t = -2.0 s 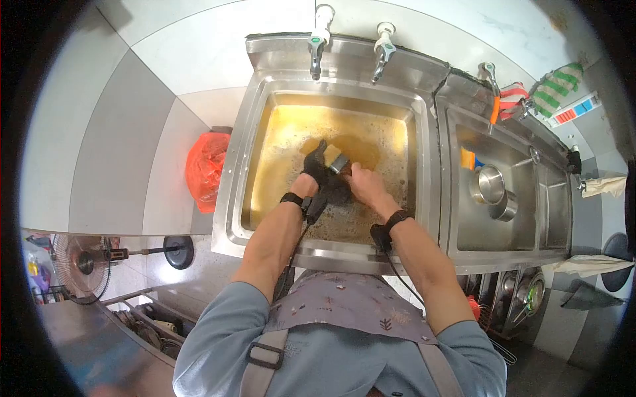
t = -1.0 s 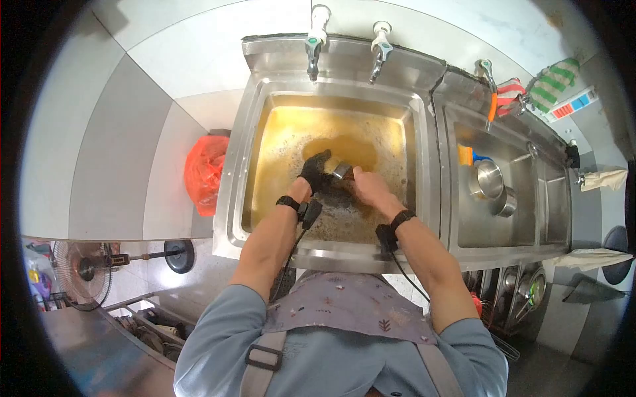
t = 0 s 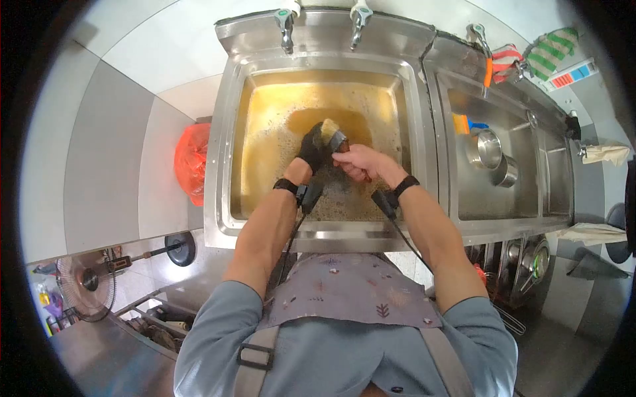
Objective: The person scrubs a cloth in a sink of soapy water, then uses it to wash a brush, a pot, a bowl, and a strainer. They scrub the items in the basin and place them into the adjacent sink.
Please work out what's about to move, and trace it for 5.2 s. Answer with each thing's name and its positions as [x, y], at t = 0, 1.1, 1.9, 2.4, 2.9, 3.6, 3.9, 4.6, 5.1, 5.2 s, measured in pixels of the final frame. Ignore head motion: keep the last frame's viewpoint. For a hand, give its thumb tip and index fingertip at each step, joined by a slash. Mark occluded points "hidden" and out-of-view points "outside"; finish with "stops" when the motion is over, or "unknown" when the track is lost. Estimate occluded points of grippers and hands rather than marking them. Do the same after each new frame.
wooden-handled pastry brush: [338, 141] [333, 149] [349, 140] [352, 120] [406, 124] hidden hidden [463, 168] stops
dark scrubbing cloth: [330, 177] hidden hidden hidden hidden hidden hidden [364, 168] [374, 174] [371, 172]
left hand: [338, 142]/[336, 130] [327, 139]/[326, 135] [326, 151]/[325, 142] [318, 155]/[317, 152] [310, 151]/[308, 144] [300, 152]/[298, 143] [284, 150]/[274, 140] [301, 156]/[306, 153] [313, 170]/[317, 164] [316, 167]/[320, 160]
right hand: [334, 156]/[342, 165] [337, 155]/[347, 156] [356, 144]/[359, 136] [364, 133]/[361, 114] [421, 143]/[419, 127] [446, 139]/[450, 130] [337, 163]/[342, 146] [372, 152]/[374, 152] stops

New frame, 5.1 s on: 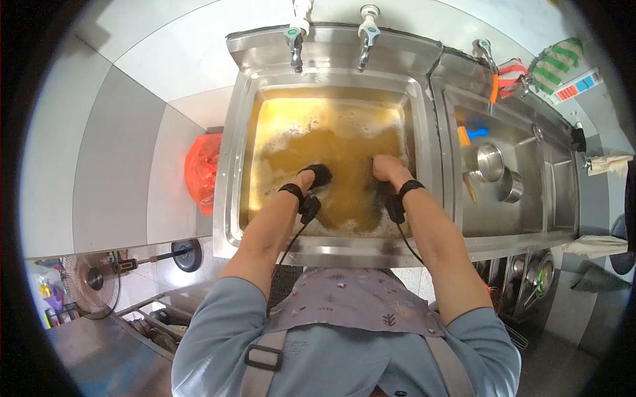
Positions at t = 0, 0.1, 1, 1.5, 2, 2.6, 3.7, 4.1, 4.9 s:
dark scrubbing cloth: [381, 191] [377, 188] [319, 174] [355, 149] [365, 152] [350, 161] [350, 169] [354, 162] [379, 159]
large stainless steel bowl: hidden hidden [337, 153] [335, 161] [344, 172] [339, 170] [341, 181] [355, 173] [355, 166]
left hand: [321, 185]/[325, 179] [324, 182]/[328, 175] [308, 169]/[308, 152] [307, 176]/[307, 152] [314, 154]/[311, 152] [307, 149]/[306, 143] [318, 158]/[317, 155] [329, 170]/[333, 153] [326, 177]/[325, 151]
right hand: [379, 168]/[380, 170] [376, 168]/[379, 169] [339, 184]/[329, 174] [371, 143]/[371, 135] [318, 150]/[310, 140] [361, 151]/[370, 155] [360, 144]/[360, 133] [360, 148]/[377, 145] [369, 186]/[363, 179]

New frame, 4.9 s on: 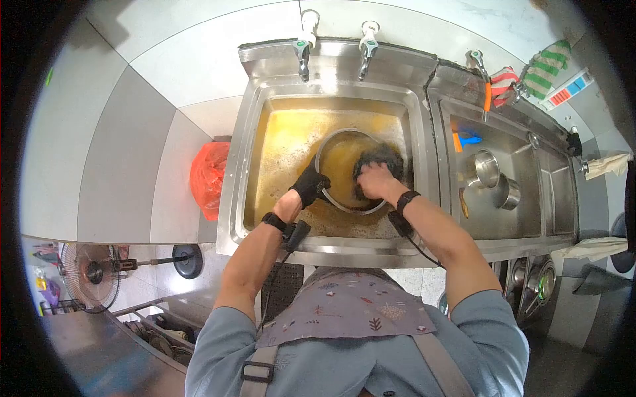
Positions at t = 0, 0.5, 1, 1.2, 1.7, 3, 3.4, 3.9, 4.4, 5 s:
dark scrubbing cloth: [379, 165] [361, 157] [351, 158] [349, 168] [384, 164] [344, 185] [362, 153] [339, 156] [358, 168] [365, 150]
large stainless steel bowl: [356, 171] [352, 166] [357, 166] [352, 161] [360, 171] [349, 164] [356, 174] [354, 176] [339, 145] [340, 144]
left hand: [329, 181]/[328, 156] [334, 169]/[335, 153] [339, 173]/[338, 153] [332, 175]/[330, 153] [335, 182]/[331, 155] [327, 173]/[319, 147] [327, 182]/[327, 154] [324, 182]/[323, 154] [322, 169]/[309, 146] [329, 128]/[328, 132]
right hand: [369, 190]/[363, 185] [339, 178]/[327, 169] [335, 172]/[336, 152] [340, 185]/[326, 172] [360, 166]/[352, 151] [347, 194]/[351, 180] [377, 154]/[370, 134] [354, 152]/[352, 132] [353, 169]/[359, 173] [378, 164]/[386, 150]

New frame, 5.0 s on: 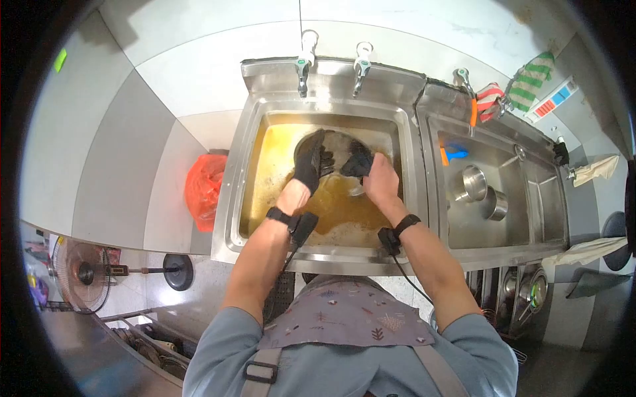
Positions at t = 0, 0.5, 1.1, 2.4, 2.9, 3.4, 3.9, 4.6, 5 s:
dark scrubbing cloth: [357, 163] [353, 207] [331, 184] [343, 162] [339, 149] [352, 195] [339, 154] [329, 199] [365, 200]
large stainless steel bowl: [334, 157] [323, 159] [322, 156] [322, 179] [322, 178] [322, 164] [331, 180] [311, 172] [319, 170]
left hand: [323, 141]/[322, 146] [302, 142]/[305, 137] [314, 168]/[311, 162] [310, 161]/[310, 173] [313, 167]/[313, 177] [299, 153]/[307, 161] [331, 173]/[331, 175] [281, 164]/[295, 160] [266, 179]/[281, 176]
right hand: [369, 177]/[377, 163] [370, 197]/[368, 185] [336, 189]/[343, 167] [337, 177]/[347, 162] [342, 150]/[340, 142] [354, 167]/[353, 176] [339, 161]/[344, 150] [352, 214]/[346, 202] [365, 200]/[372, 167]

